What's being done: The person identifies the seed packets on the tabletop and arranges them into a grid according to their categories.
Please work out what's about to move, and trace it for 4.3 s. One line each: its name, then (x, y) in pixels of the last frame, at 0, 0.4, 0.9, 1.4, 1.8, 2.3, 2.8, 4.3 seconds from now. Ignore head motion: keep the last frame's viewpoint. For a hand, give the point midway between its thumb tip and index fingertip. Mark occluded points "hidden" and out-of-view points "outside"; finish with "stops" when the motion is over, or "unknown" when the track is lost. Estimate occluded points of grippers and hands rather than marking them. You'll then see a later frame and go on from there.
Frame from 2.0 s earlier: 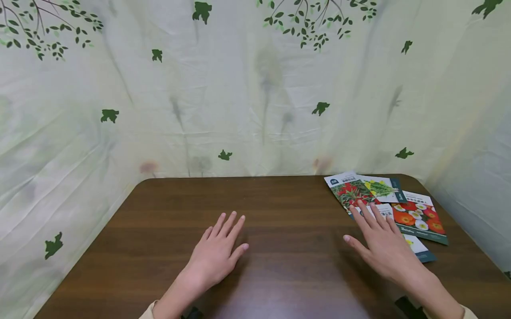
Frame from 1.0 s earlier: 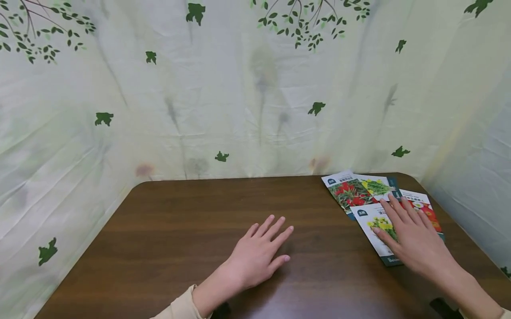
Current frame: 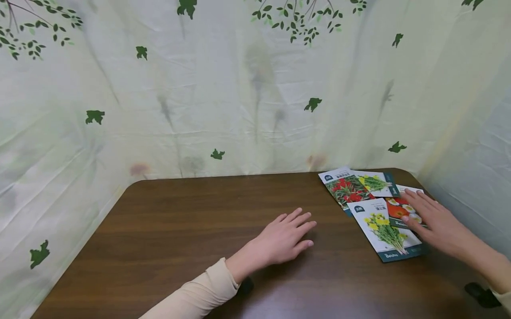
left hand: (307, 233) (320, 229) unknown
right hand: (393, 206) (402, 201) (401, 204) (394, 208) stops

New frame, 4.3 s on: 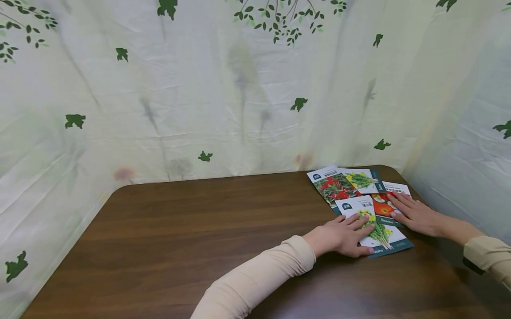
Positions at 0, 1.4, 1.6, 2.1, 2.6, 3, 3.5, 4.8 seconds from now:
white seed packet with yellow dandelions: (372, 225) (371, 229) (370, 231) (368, 236) (365, 238) (363, 240) (359, 242) hidden
left hand: (368, 240) (365, 244) (363, 246) (361, 250) unknown

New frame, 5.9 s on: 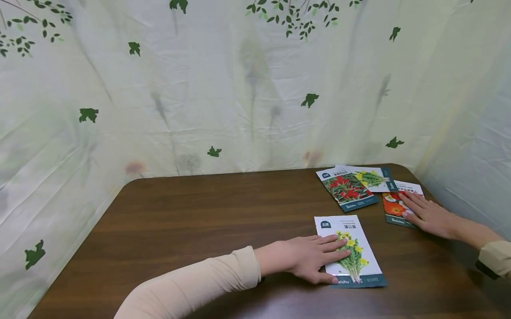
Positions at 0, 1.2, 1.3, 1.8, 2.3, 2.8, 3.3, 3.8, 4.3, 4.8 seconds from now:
white seed packet with yellow dandelions: (348, 251) (324, 257) (321, 256) (317, 258) (312, 259) (307, 260) (301, 260) (293, 263) (287, 265) (281, 268)
left hand: (338, 266) (313, 273) (310, 274) unknown

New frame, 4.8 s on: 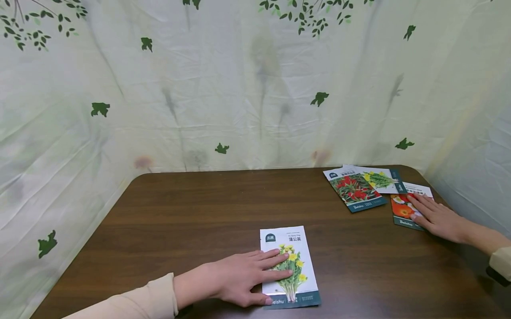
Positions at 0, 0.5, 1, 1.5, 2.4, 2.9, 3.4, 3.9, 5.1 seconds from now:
white seed packet with yellow dandelions: (288, 266) (284, 268) hidden hidden (271, 273) stops

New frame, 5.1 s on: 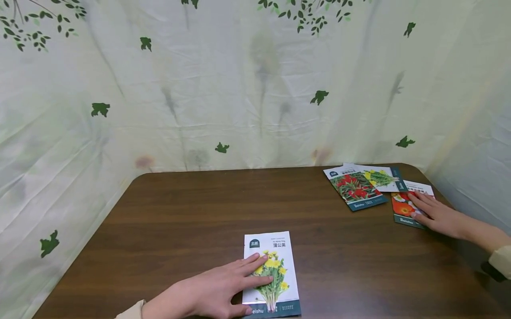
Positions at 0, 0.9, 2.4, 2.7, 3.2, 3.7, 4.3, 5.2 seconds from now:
seed packet with red and orange poppies: (414, 205) (417, 207) hidden (425, 217) (426, 222) (426, 228) (423, 232) (418, 236)

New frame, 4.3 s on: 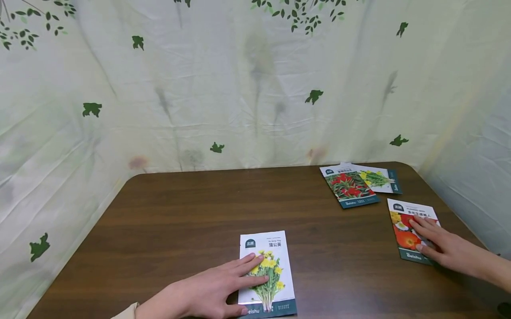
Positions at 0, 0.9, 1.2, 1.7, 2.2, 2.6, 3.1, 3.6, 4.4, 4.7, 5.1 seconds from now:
seed packet with red and orange poppies: (416, 230) (411, 234) (409, 236) (405, 238) (402, 240) (400, 241) (397, 242) (393, 243) (387, 245) (385, 245) (381, 248)
right hand: (404, 237) (399, 240) (397, 243) (392, 245) (390, 247) (387, 248) (384, 248) (381, 248) (374, 250) (372, 251) (368, 254)

